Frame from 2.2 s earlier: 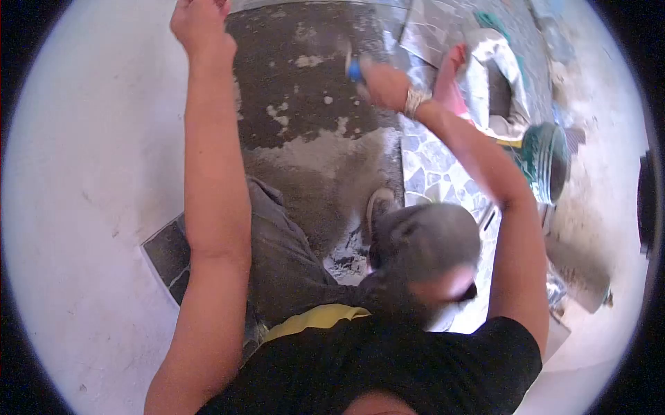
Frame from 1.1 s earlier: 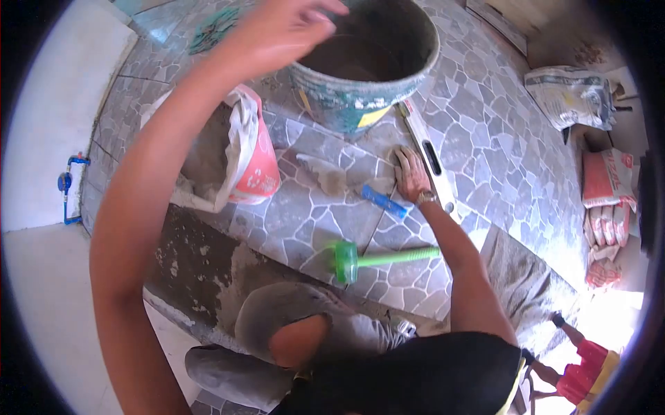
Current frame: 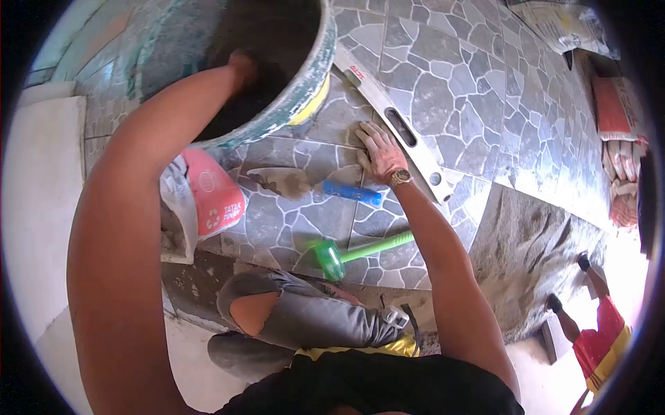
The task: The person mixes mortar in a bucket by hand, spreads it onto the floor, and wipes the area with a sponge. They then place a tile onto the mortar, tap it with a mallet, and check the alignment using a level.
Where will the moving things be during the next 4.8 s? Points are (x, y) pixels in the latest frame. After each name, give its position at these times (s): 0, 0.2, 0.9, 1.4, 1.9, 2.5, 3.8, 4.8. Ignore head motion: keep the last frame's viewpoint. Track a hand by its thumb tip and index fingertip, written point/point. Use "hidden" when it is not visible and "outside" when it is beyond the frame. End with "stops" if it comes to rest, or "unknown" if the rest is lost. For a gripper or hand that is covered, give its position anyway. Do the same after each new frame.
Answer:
blue sponge: hidden (247, 58) (167, 344) (202, 332) (210, 286) (148, 245) (130, 332) (248, 43)
left hand: (249, 79)/(248, 73) (233, 71)/(231, 61) (166, 349)/(160, 333) (197, 334)/(197, 322) (204, 286)/(208, 272) (139, 241)/(148, 240) (126, 343)/(118, 316) (241, 39)/(262, 29)

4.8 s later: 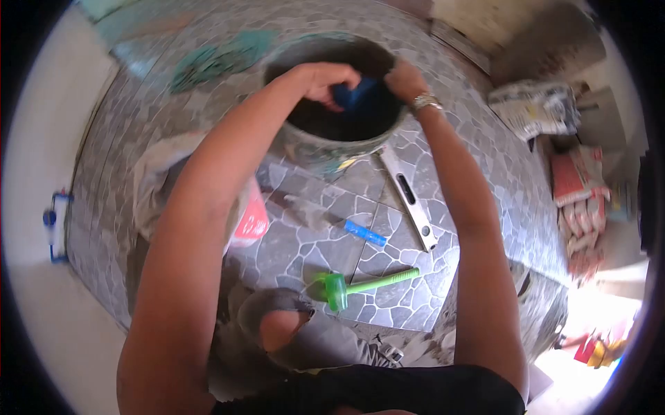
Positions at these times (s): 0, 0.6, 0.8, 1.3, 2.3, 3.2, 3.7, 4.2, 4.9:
blue sponge: (355, 95) (210, 320) (199, 318) (185, 341) (203, 339) (248, 231) (341, 77) (208, 316) (180, 349)
left hand: (356, 91)/(364, 90) (194, 310)/(213, 304) (194, 307)/(200, 308) (178, 335)/(181, 333) (202, 335)/(204, 340) (320, 118)/(322, 110) (317, 64)/(354, 61) (202, 306)/(208, 302) (175, 346)/(178, 348)
right hand: (387, 73)/(394, 67) (401, 54)/(408, 52) (402, 54)/(409, 51) (403, 57)/(410, 55) (404, 47)/(408, 44) (393, 71)/(398, 67) (383, 70)/(390, 65) (401, 49)/(408, 49) (402, 50)/(413, 53)

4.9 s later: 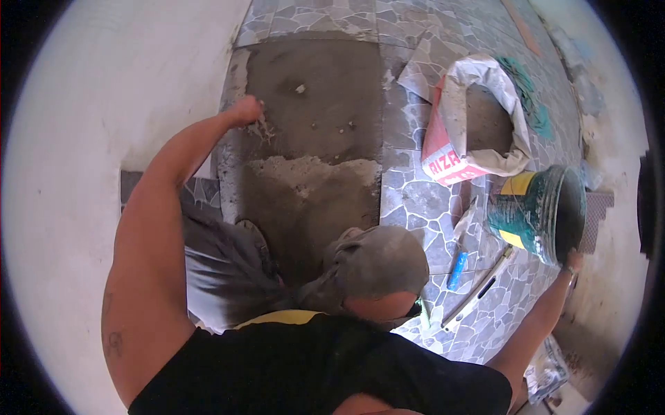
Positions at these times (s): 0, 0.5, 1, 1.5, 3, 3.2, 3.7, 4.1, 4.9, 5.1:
blue sponge: (257, 109) (277, 83) (507, 123) hidden hidden hidden hidden hidden hidden hidden
gray stone-pattern tile: (177, 202) (177, 202) (177, 202) (177, 202) (200, 100) (291, 67) (318, 108) (323, 91) stops
left hand: (260, 101)/(254, 106) (286, 69)/(275, 78) (529, 113)/(521, 121) (300, 50)/(301, 39) (104, 66)/(106, 59) (186, 11)/(190, 18) (254, 89)/(252, 98) (263, 76)/(259, 85) stops
right hand: (573, 246)/(572, 254) (570, 244)/(571, 251) (575, 244)/(572, 252) (576, 229)/(575, 228) (303, 163)/(290, 157) (350, 125)/(342, 125) (357, 165)/(350, 170) (359, 141)/(354, 148) (354, 135)/(349, 142) (353, 135)/(349, 141)

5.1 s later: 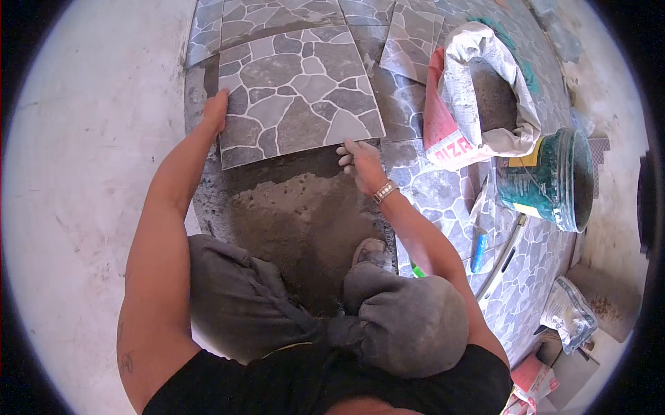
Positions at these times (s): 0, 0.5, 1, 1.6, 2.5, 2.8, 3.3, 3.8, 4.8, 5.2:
green mallet: (419, 271) (419, 271) (419, 271) (419, 271) (375, 150) (337, 116) (344, 118) (340, 87) (300, 47) (314, 38)
left hand: (225, 88)/(224, 100) (228, 94)/(223, 103) (224, 100)/(217, 99) (278, 98)/(271, 73) (296, 100)/(280, 78) (297, 100)/(282, 78) unknown
right hand: (348, 140)/(343, 148) (347, 141)/(343, 144) (349, 143)/(342, 143) (454, 268)/(466, 252) (400, 190)/(405, 189) (353, 155)/(359, 155) (352, 148)/(358, 144) (351, 123)/(355, 126) (317, 73)/(326, 85) (328, 77)/(333, 83)

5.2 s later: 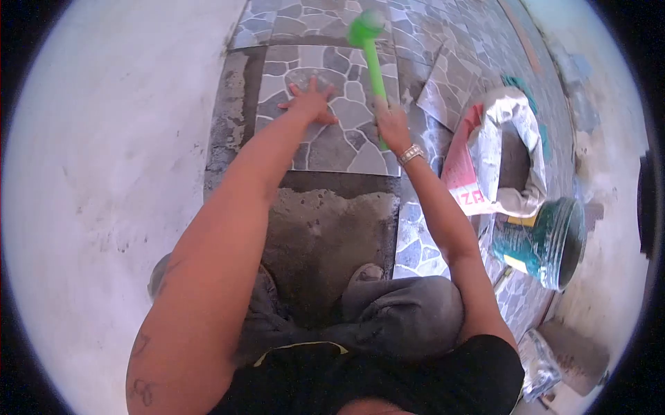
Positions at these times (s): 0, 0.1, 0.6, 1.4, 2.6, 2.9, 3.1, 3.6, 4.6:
green mallet: (373, 64) (382, 69) (389, 93) (398, 67) (390, 58) (359, 59) (355, 65) (362, 83) (395, 52)
left hand: (336, 120)/(331, 85) (337, 122)/(332, 86) (336, 124)/(334, 85) (344, 125)/(337, 83) (344, 123)/(337, 83) (343, 124)/(331, 85) (344, 123)/(330, 85) (325, 104)/(309, 68) (349, 127)/(342, 85)
right hand: (375, 105)/(376, 111) (376, 111)/(377, 117) (393, 118)/(395, 129) (393, 103)/(392, 115) (393, 89)/(388, 102) (370, 89)/(373, 101) (364, 93)/(368, 106) (371, 108)/(378, 120) (393, 91)/(388, 104)

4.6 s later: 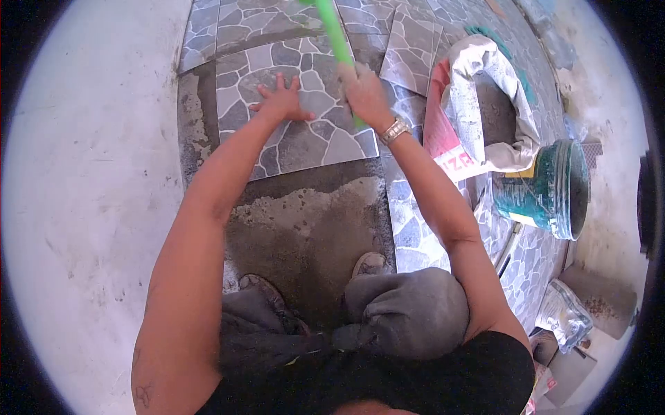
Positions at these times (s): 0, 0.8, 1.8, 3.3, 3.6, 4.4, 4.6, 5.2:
green mallet: (332, 29) (340, 136) (332, 136) (344, 101) (344, 81) (326, 72) (323, 110) (304, 135)
left hand: (312, 118)/(296, 78) (293, 121)/(298, 80) (288, 113)/(299, 82) (286, 122)/(297, 82) (286, 124)/(297, 82) (280, 129)/(264, 90) (256, 141)/(267, 99) (249, 138)/(265, 103)
right hand: (341, 70)/(343, 85) (359, 185)/(362, 191) (349, 191)/(352, 195) (362, 146)/(363, 155) (364, 125)/(364, 137) (349, 117)/(363, 125) (342, 142)/(352, 154) (325, 182)/(337, 187)

